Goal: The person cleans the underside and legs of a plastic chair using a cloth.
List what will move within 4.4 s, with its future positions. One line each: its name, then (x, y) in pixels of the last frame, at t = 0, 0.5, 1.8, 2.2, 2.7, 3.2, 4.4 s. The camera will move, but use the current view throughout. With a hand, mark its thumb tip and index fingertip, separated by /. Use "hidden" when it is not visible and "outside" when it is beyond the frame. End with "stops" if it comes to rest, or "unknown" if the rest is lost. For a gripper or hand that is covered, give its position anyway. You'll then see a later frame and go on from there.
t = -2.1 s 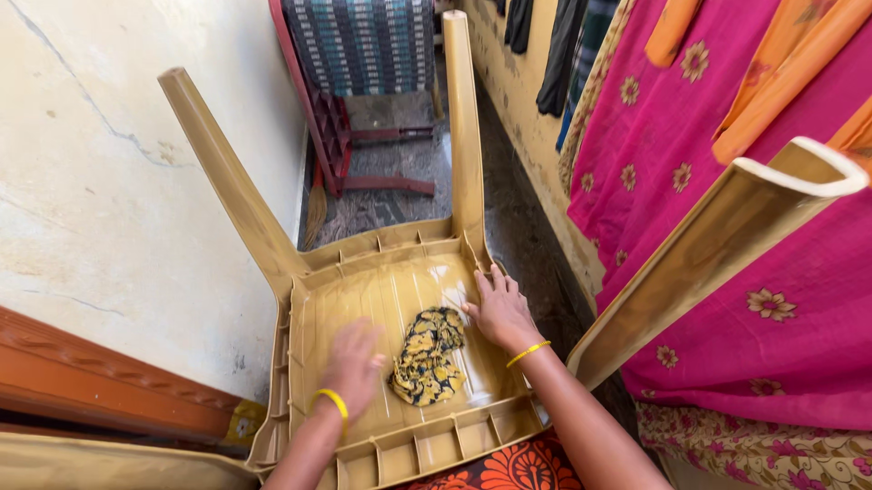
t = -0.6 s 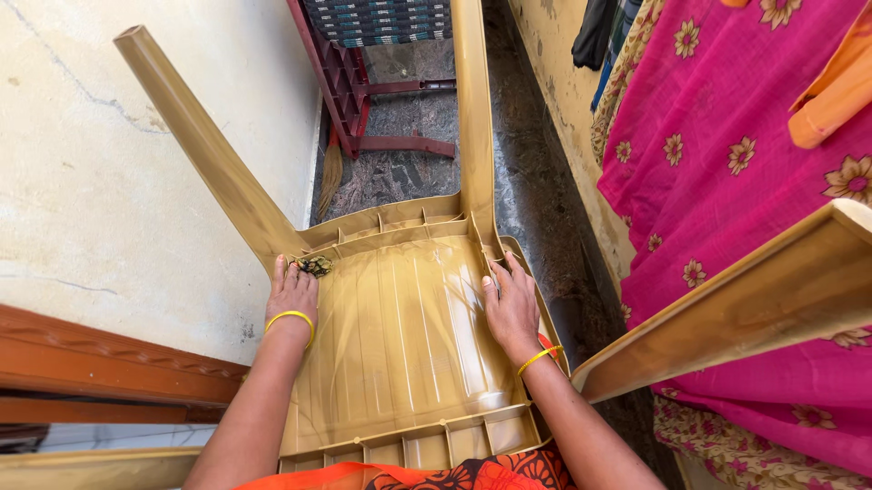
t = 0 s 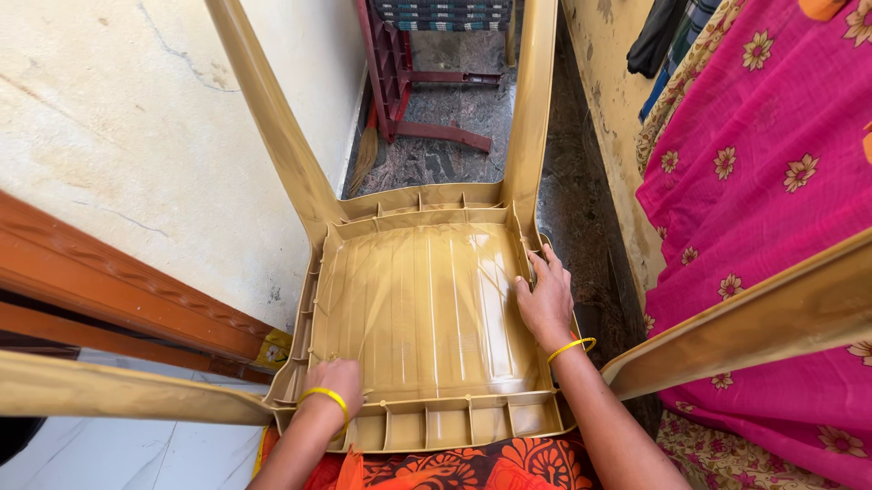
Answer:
yellow and black patterned cloth: (401, 289) (476, 362) (414, 231) (462, 228) (346, 250) (454, 380) (467, 223)
left hand: (351, 390)/(348, 383) (458, 336)/(468, 336) (439, 249)/(427, 246) (449, 243)/(450, 230) (345, 282)/(339, 272) (464, 357)/(457, 364) (388, 318)/(368, 281)
right hand: (520, 280)/(532, 252) (527, 286)/(534, 256) (524, 283)/(531, 255) (523, 285)/(530, 257) (523, 286)/(530, 257) (524, 285)/(530, 257) (467, 242)/(476, 234)

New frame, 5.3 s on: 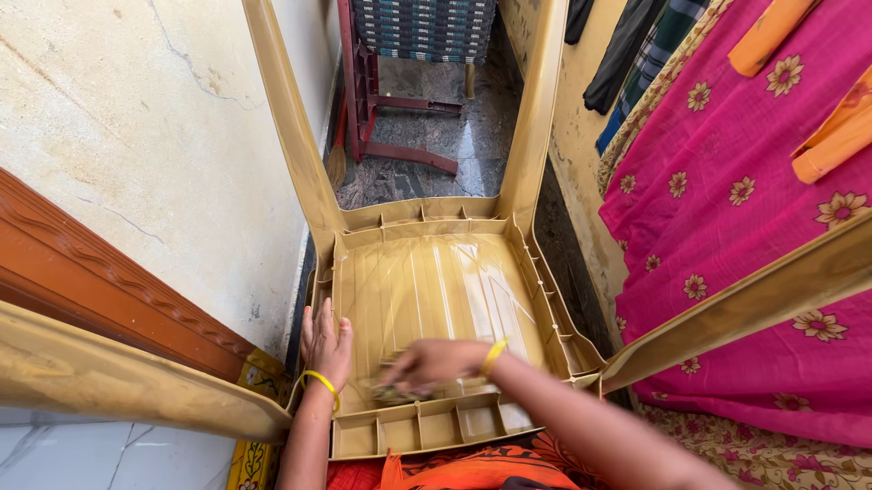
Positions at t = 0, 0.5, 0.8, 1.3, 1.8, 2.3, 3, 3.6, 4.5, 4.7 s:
yellow and black patterned cloth: (398, 382) (494, 377) (495, 350) (427, 335) (474, 317) (382, 320) (367, 272) (495, 244) (407, 378) (464, 312)
right hand: (407, 390)/(396, 389) (489, 373)/(497, 371) (488, 327)/(470, 328) (469, 341)/(467, 313) (488, 335)/(466, 302) (389, 359)/(373, 346) (365, 302)/(355, 297) (495, 275)/(501, 270) (402, 367)/(380, 363) (494, 282)/(494, 271)

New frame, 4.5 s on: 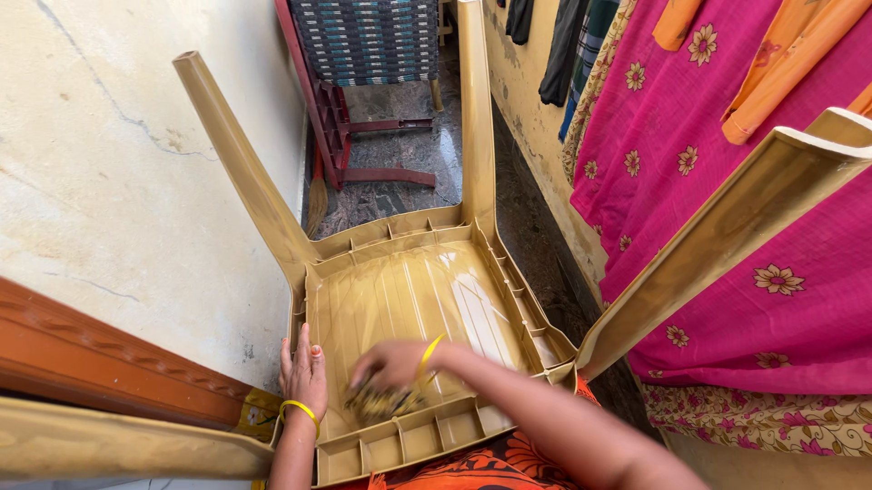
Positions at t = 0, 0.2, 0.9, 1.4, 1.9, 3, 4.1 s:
yellow and black patterned cloth: (384, 397) (435, 324) (464, 207) (467, 120) (458, 100) (506, 234) (523, 242)
left hand: (320, 347)/(304, 325) (326, 347)/(305, 325) (411, 310)/(385, 286) stops
right hand: (378, 388)/(357, 387) (459, 291)/(460, 280) (479, 227)/(469, 210) (467, 113)/(465, 107) (463, 113)/(458, 101) (515, 251)/(499, 237) (538, 245)/(540, 236)

